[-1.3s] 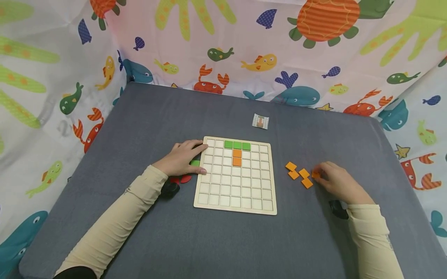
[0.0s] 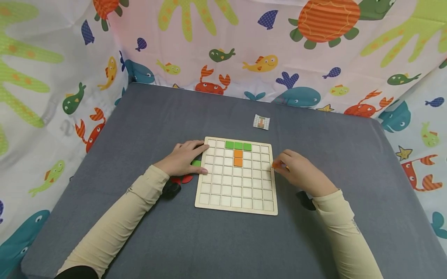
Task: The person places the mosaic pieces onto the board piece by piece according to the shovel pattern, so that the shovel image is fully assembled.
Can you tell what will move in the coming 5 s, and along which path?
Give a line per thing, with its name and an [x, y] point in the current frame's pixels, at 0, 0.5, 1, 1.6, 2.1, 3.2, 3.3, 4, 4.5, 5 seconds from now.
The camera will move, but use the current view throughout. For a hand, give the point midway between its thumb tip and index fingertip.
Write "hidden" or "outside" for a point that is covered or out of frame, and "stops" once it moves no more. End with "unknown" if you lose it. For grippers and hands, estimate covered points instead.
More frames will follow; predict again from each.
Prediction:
orange square tile: [276, 165] [245, 168] [236, 171] stops
orange square tile: [292, 166] [292, 166] [292, 166] [292, 166] hidden [292, 165] [292, 164] [271, 163] [250, 169] [231, 177]
right hand: [275, 168] [245, 173] [238, 174] [239, 174] [274, 160] [292, 165] [291, 164] [273, 166] [252, 174] [233, 181]

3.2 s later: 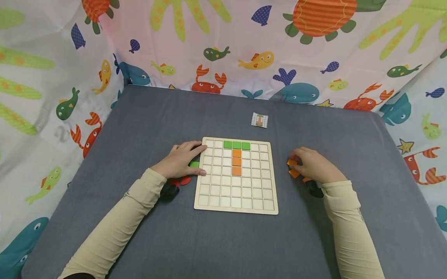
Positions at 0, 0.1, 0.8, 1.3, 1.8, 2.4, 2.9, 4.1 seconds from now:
orange square tile: [291, 163] [291, 162] [269, 162] [248, 169] [229, 178] stops
right hand: [291, 163] [290, 162] [271, 165] [250, 174] [232, 181] [228, 182] [227, 181] [304, 168]

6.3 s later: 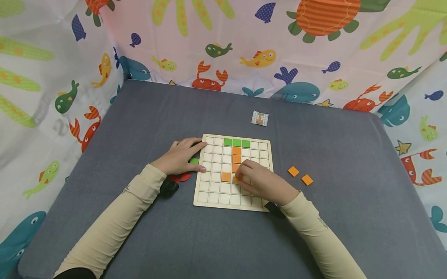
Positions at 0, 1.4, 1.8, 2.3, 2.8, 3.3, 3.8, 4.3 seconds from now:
orange square tile: [307, 180] [307, 180] [307, 180] [307, 180] [308, 179] [307, 179] [280, 170] [254, 178]
right hand: [240, 180] [237, 182] [244, 182] [293, 177] [303, 178] [304, 177] [279, 169] [253, 177]

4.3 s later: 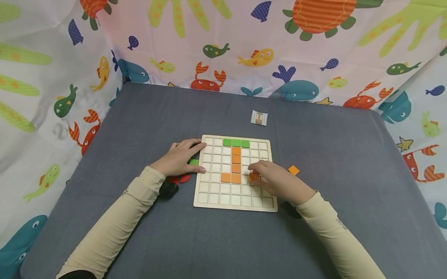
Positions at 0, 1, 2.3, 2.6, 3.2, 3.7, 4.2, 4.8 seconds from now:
orange square tile: [293, 170] [293, 170] [293, 170] [293, 170] [294, 170] [291, 171] [273, 168] [243, 181]
right hand: [252, 177] [246, 183] [246, 177] [265, 172] [290, 173] [289, 171] [272, 170] [243, 184]

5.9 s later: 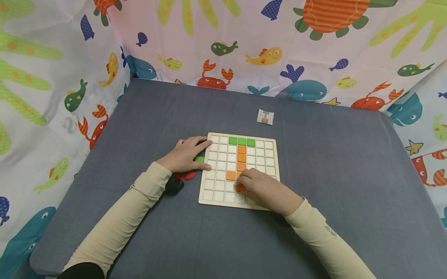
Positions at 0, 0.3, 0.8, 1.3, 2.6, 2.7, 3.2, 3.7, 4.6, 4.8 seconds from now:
green square tile: hidden hidden hidden [172, 169] [172, 165] [174, 162] [199, 166] [225, 180] [230, 187] [231, 187]
left hand: [214, 154] [214, 154] [214, 154] [200, 162] [179, 167] [180, 166] [204, 167] [227, 183] [231, 189] [231, 188]
right hand: [241, 187] [252, 162] [275, 151] [274, 155] stops

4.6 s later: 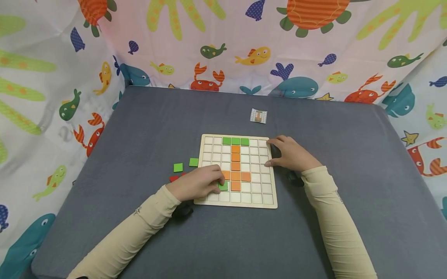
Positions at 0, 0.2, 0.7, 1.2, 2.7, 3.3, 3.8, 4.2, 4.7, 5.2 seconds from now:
green square tile: [193, 162] [193, 162] [193, 162] [193, 162] [196, 159] [218, 164] [235, 172] [240, 184] [244, 187] [245, 186]
left hand: [224, 188] [224, 187] [225, 187] [223, 174] [201, 161] [223, 165] [240, 174] [243, 186] [247, 190] [247, 190]

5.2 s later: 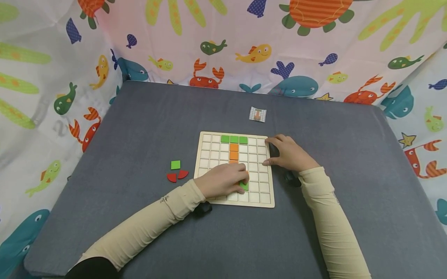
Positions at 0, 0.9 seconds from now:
left hand: [245, 189] [219, 159]

